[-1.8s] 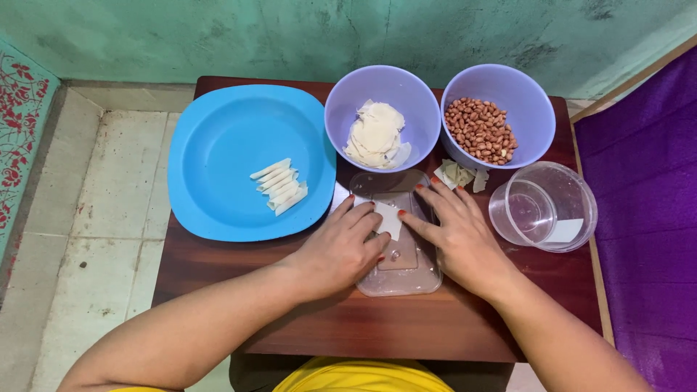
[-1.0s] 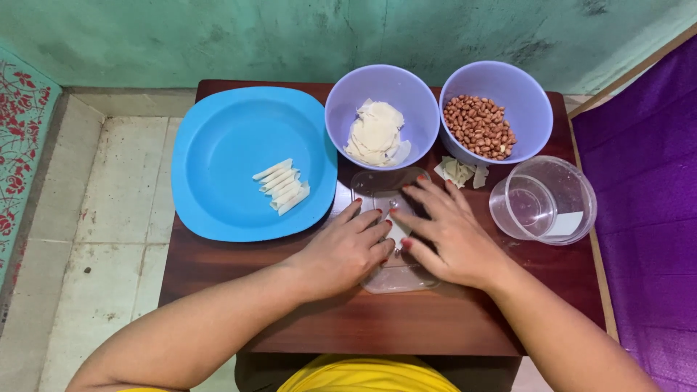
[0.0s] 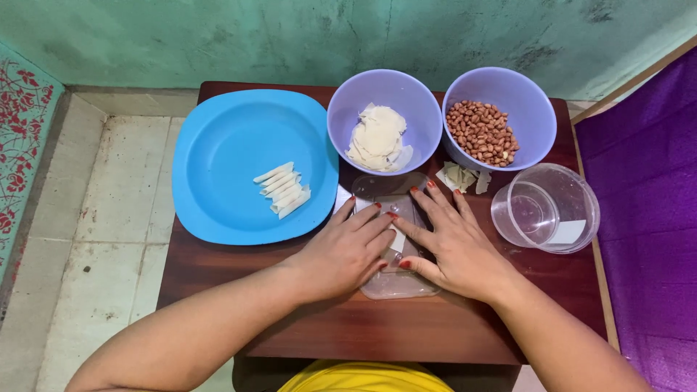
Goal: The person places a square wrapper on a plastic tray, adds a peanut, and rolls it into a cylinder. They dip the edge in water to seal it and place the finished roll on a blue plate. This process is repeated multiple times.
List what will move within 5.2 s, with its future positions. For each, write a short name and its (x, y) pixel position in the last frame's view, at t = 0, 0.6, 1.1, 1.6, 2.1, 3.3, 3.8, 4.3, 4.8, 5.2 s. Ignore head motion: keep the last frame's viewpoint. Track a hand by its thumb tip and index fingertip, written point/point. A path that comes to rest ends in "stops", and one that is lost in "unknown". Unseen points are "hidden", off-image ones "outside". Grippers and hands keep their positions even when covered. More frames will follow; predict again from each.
left hand: (387, 259)/(394, 230) (385, 257)/(390, 231) (384, 257)/(389, 230) (385, 254)/(387, 232) (382, 243)/(391, 224) (385, 250)/(391, 239) stops
right hand: (400, 264)/(395, 219) (407, 264)/(409, 222) (401, 277)/(401, 225) (405, 260)/(406, 216) (395, 261)/(395, 227) (404, 257)/(397, 235) (398, 287)/(393, 231) (399, 286)/(394, 226) (405, 288)/(398, 234) (406, 290)/(398, 232)

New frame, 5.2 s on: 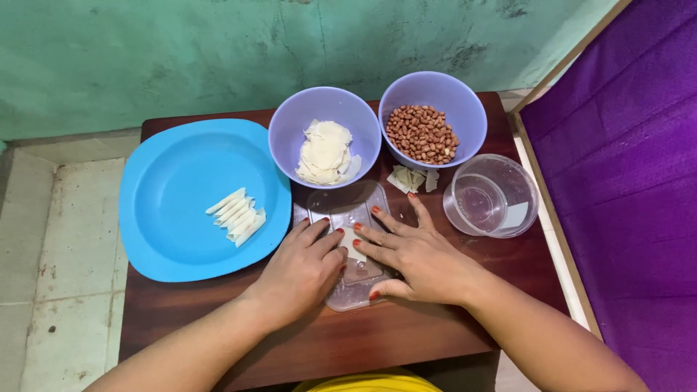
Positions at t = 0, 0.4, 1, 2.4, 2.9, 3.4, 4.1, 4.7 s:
right hand: (371, 298)/(358, 243) (376, 282)/(369, 251) (467, 136)/(451, 123) (421, 124)/(417, 120) (376, 257)/(375, 249) (361, 259)/(363, 259) (359, 263)/(361, 257) (362, 258)/(365, 258)

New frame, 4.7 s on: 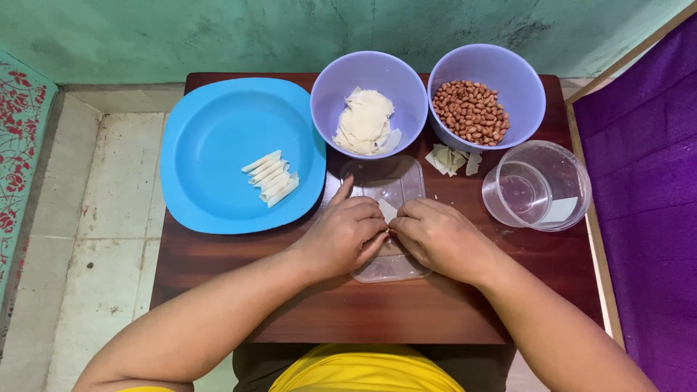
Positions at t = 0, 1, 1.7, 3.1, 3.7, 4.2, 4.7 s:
white square pastry wrapper: (388, 213) (390, 215) (388, 220) (384, 219) (385, 223) (385, 222) (389, 232)

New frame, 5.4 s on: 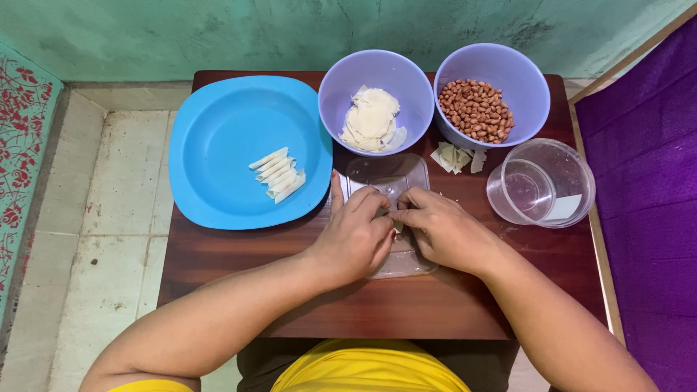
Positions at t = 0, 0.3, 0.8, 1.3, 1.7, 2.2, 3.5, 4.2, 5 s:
white square pastry wrapper: (395, 228) (394, 227) (395, 225) (395, 221) (395, 221) (393, 225) (388, 214) (395, 222) (391, 218)
left hand: (393, 229)/(388, 226) (391, 224)/(386, 221) (391, 227)/(385, 223) (388, 225)/(385, 224) (388, 226)/(385, 221) (388, 229)/(383, 226) (387, 222)/(381, 220) (385, 215)/(385, 217) (385, 214)/(385, 216)
right hand: (412, 223)/(396, 225) (414, 226)/(399, 227) (411, 230)/(399, 224) (399, 229)/(395, 219) (399, 230)/(395, 218) (417, 222)/(398, 226) (401, 228)/(402, 223) (414, 218)/(404, 220) (401, 231)/(409, 228)

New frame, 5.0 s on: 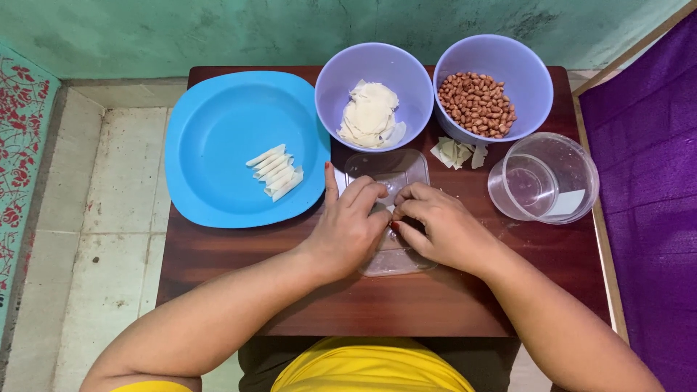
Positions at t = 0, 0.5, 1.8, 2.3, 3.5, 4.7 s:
left hand: (384, 211)/(384, 212) (387, 214)/(386, 215) (382, 226)/(387, 217) (386, 227)/(390, 218) (388, 220)/(389, 216) (384, 219)/(386, 216)
right hand: (400, 228)/(409, 225) (414, 217)/(402, 217) (549, 173)/(535, 160) (539, 156)/(529, 170) (436, 230)/(416, 234) (441, 225)/(424, 231)

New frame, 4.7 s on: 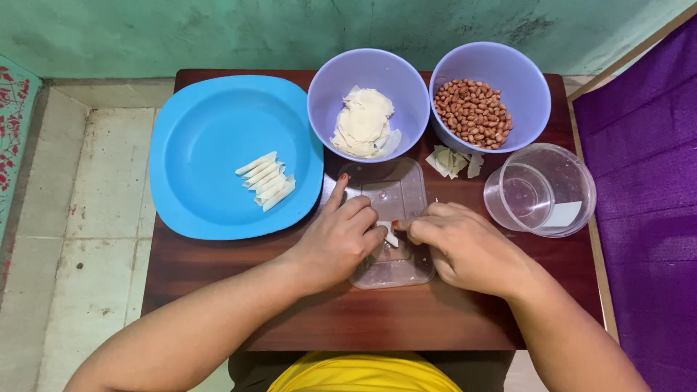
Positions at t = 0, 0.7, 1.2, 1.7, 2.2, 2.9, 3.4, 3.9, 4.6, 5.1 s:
white square pastry wrapper: (388, 232) (386, 239) (388, 233) (389, 232) (396, 229) (391, 211) (398, 216) (397, 231) (396, 248) (396, 244)
left hand: (379, 231)/(381, 228) (379, 227)/(380, 224) (386, 228)/(381, 230) (386, 227)/(381, 224) (389, 225)/(384, 220) (389, 216)/(396, 222) (394, 224)/(398, 222) (399, 240)/(395, 236) (401, 253)/(403, 248) (396, 259)/(396, 245)
right hand: (437, 239)/(420, 245) (394, 242)/(398, 239) (396, 236)/(402, 233) (400, 235)/(401, 231) (417, 219)/(403, 206) (399, 224)/(392, 194) (404, 224)/(400, 213) (401, 235)/(399, 222) (405, 234)/(405, 231) (401, 239)/(405, 239)

